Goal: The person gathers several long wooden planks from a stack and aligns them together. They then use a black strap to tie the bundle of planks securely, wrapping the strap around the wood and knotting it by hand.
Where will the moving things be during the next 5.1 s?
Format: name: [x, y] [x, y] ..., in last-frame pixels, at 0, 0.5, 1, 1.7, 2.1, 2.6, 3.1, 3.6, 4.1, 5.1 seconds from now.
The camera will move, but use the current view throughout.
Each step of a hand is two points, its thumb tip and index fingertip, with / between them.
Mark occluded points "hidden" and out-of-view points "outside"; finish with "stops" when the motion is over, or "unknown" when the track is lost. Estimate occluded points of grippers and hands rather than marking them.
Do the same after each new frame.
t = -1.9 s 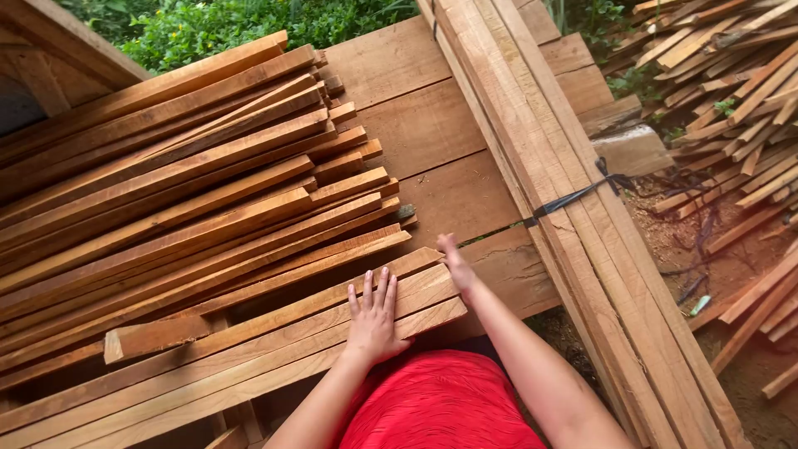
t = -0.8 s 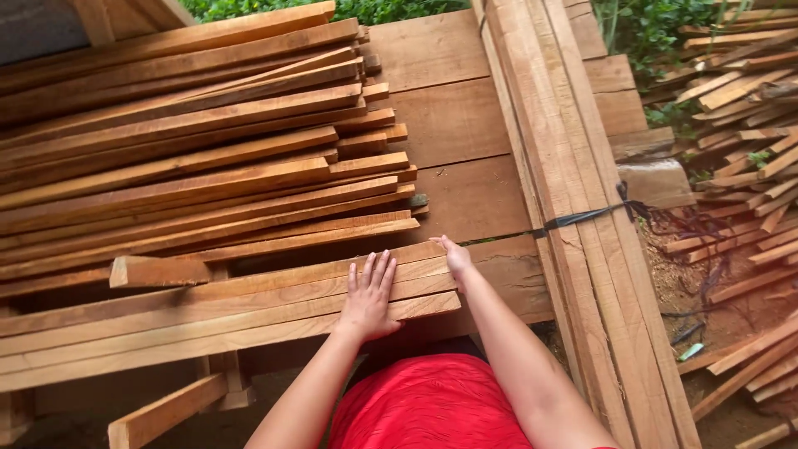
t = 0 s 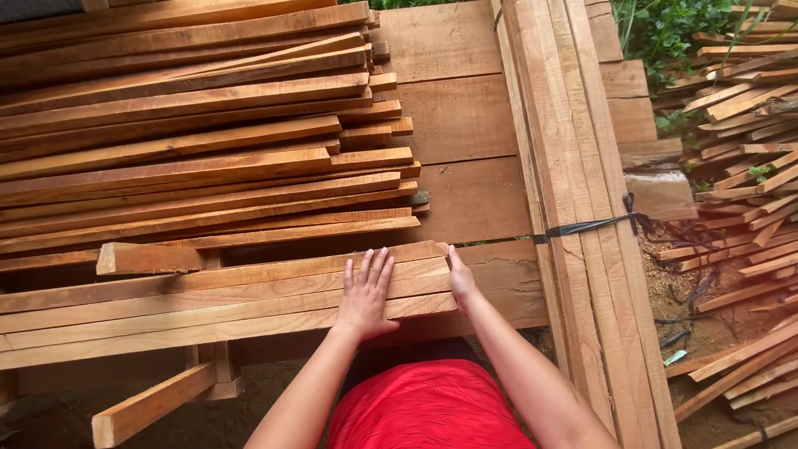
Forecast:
bundle of long wooden planks: [162, 309] [125, 322] [122, 314] [112, 320] [111, 314] [110, 333] [63, 337] [67, 333] [69, 334] outside
left hand: [397, 327]/[389, 257] [330, 293]/[321, 254] [142, 291]/[125, 266] [119, 335]/[99, 295] [55, 367]/[89, 363] [20, 356]/[72, 349] [12, 337]/[63, 333] [19, 342]/[57, 340] [47, 348]/[85, 348] outside
right hand: [452, 247]/[436, 243] [339, 262]/[344, 245] [226, 279]/[245, 255] [113, 300]/[132, 278] [179, 347]/[207, 344] [184, 332]/[213, 338] [6, 310]/[63, 296] [23, 319]/[109, 298] [15, 318]/[81, 288] outside

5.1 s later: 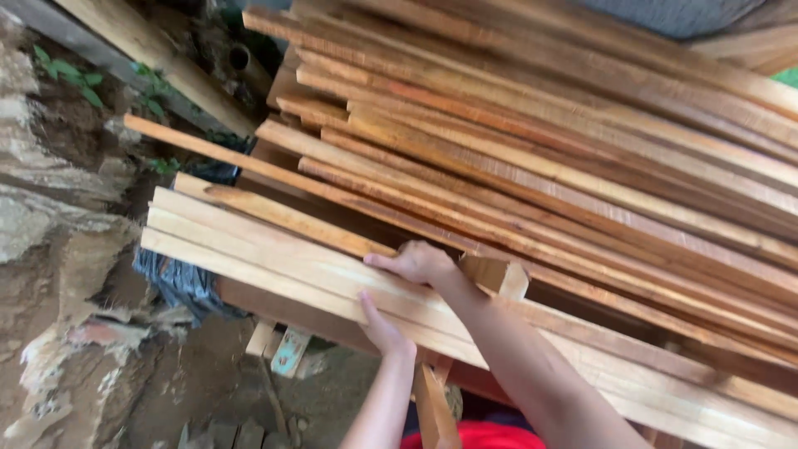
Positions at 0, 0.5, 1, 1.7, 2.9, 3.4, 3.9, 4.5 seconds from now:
bundle of long wooden planks: [524, 349] [548, 354] [572, 350] [588, 366] [545, 362] [540, 357] [557, 363] [501, 336]
left hand: [360, 292]/[364, 291] [359, 300]/[320, 305] [632, 401]/[621, 322] [619, 410]/[627, 325] [537, 369]/[530, 355] [533, 372]/[528, 363] [361, 353]/[353, 340] [328, 298]/[339, 289]
right hand: [363, 260]/[404, 265] [455, 337]/[457, 313] [630, 387]/[596, 383] [649, 390]/[610, 370] [562, 347]/[554, 316] [557, 345]/[553, 306] [406, 328]/[411, 276] [346, 256]/[367, 245]

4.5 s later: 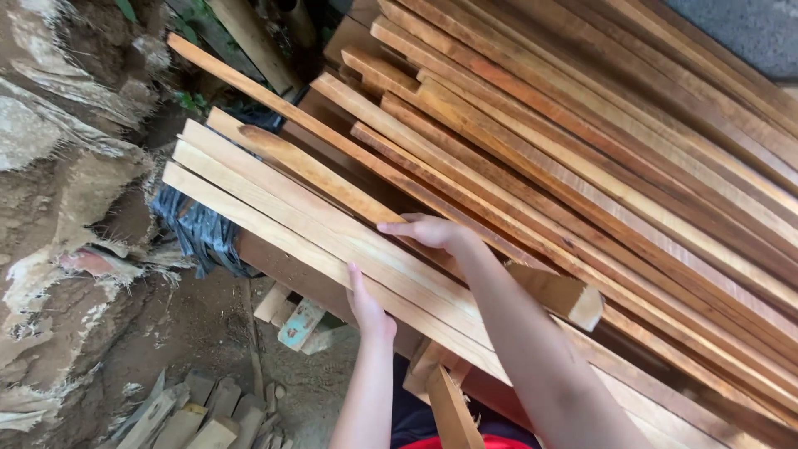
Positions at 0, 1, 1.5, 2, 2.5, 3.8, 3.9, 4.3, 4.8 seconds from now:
bundle of long wooden planks: [524, 343] [567, 382] [588, 393] [554, 362] [551, 358] [554, 362] [558, 365] [576, 379] [557, 380]
left hand: [348, 269]/[355, 263] [349, 307]/[313, 292] outside/[637, 385] [572, 432]/[634, 382] [569, 432]/[630, 378] [564, 425]/[627, 374] [567, 423]/[627, 376] [607, 420]/[622, 368] [614, 375]/[580, 354]
right hand: [379, 229]/[394, 223] [475, 331]/[475, 322] [590, 444]/[580, 432] [603, 447]/[603, 428] [601, 441]/[597, 424] [593, 423]/[570, 407] [603, 422]/[570, 402] [598, 430]/[570, 432] [617, 389]/[617, 383]

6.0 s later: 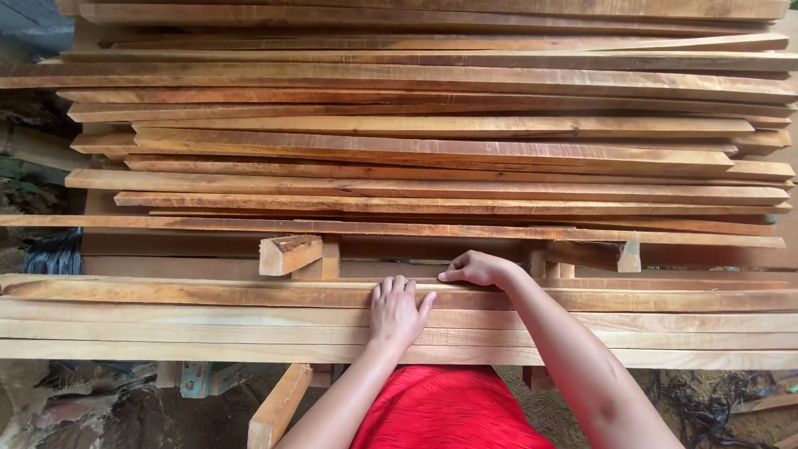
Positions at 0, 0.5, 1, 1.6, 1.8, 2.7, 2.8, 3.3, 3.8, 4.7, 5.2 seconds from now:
bundle of long wooden planks: [430, 324] [430, 326] [434, 321] [433, 320] [435, 323] [435, 330] [437, 326] [431, 320] [398, 327] [353, 308] [321, 327]
thin brown wooden plank: [486, 282] [485, 270] [475, 264] hidden hidden hidden hidden hidden hidden hidden hidden
left hand: [433, 293]/[408, 285] [431, 293]/[410, 285] [432, 291]/[411, 284] [436, 293]/[415, 286] [436, 293]/[414, 288] [407, 281]/[394, 283] [406, 274]/[391, 279] [405, 300]/[397, 285] [189, 444]/[189, 430] [218, 347]/[245, 318] [164, 370]/[206, 325]
right hand: [439, 281]/[447, 283] [439, 268]/[449, 268] [445, 258]/[452, 257] [441, 277]/[444, 275] [437, 278]/[446, 279] [431, 285]/[453, 290] [430, 285]/[457, 292] [426, 291]/[427, 269] [287, 341]/[274, 303] [178, 294]/[215, 287] [149, 304]/[186, 294]

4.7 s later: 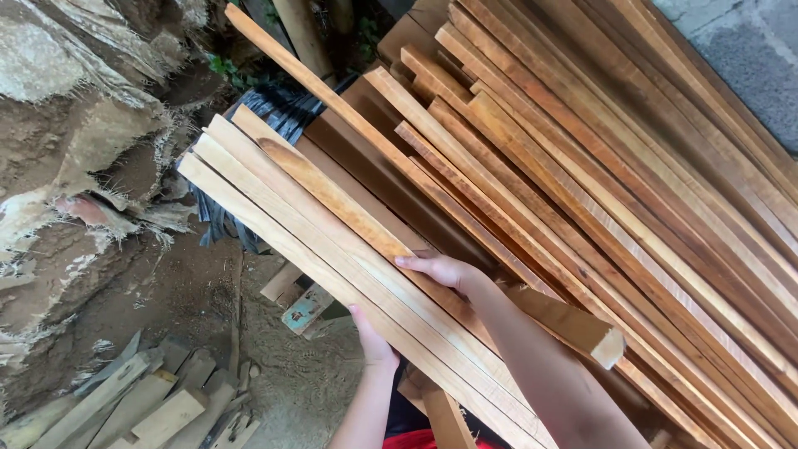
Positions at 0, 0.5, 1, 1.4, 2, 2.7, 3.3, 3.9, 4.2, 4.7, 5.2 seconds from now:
bundle of long wooden planks: [499, 380] [471, 381] [460, 374] [462, 375] [546, 442] [528, 448] [541, 421] [562, 442] [553, 437] [564, 441] [521, 408]
left hand: [349, 311]/[371, 294] [304, 300]/[345, 278] [295, 277]/[325, 267] [285, 279]/[309, 261] [390, 364]/[394, 349] [474, 406]/[459, 392] [489, 388]/[482, 380] outside/[567, 410] outside/[577, 420] outside [390, 306]/[391, 297]
right hand: [394, 260]/[395, 262] [368, 248]/[369, 248] [356, 226]/[362, 237] [345, 222]/[351, 232] [511, 383]/[502, 377] outside outside [591, 412]/[583, 407] [593, 422]/[584, 424] [473, 371]/[487, 339] [430, 263]/[445, 273]

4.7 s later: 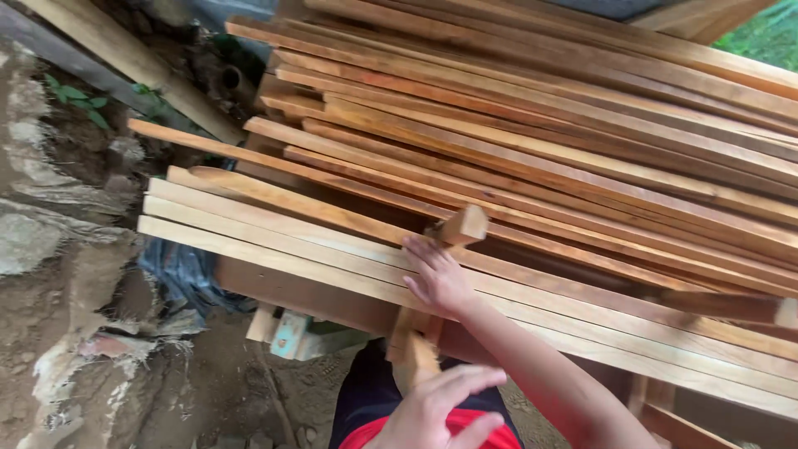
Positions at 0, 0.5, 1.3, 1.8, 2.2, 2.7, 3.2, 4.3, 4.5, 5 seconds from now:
bundle of long wooden planks: [511, 306] [480, 304] [483, 292] [474, 287] [474, 287] [474, 287] [474, 287] [475, 297] [474, 290] [482, 296]
black strap: hidden hidden hidden hidden hidden [219, 272] [261, 288] [402, 261] [405, 258] [406, 266]
left hand: [498, 426]/[498, 379] [329, 265]/[339, 266] [328, 261]/[336, 270] [307, 284]/[316, 282] [207, 288]/[211, 283] [212, 287]/[206, 281] [227, 283]/[213, 281] [311, 276]/[334, 261] [311, 270]/[337, 254] [314, 268]/[341, 256]
right hand: [404, 279]/[402, 248] [344, 216]/[374, 226] [337, 216]/[367, 228] [305, 228]/[308, 220] [211, 273]/[221, 268] [224, 275]/[231, 271] [246, 275]/[251, 283] [363, 217]/[362, 218] [358, 213]/[361, 219] [355, 219]/[372, 231]

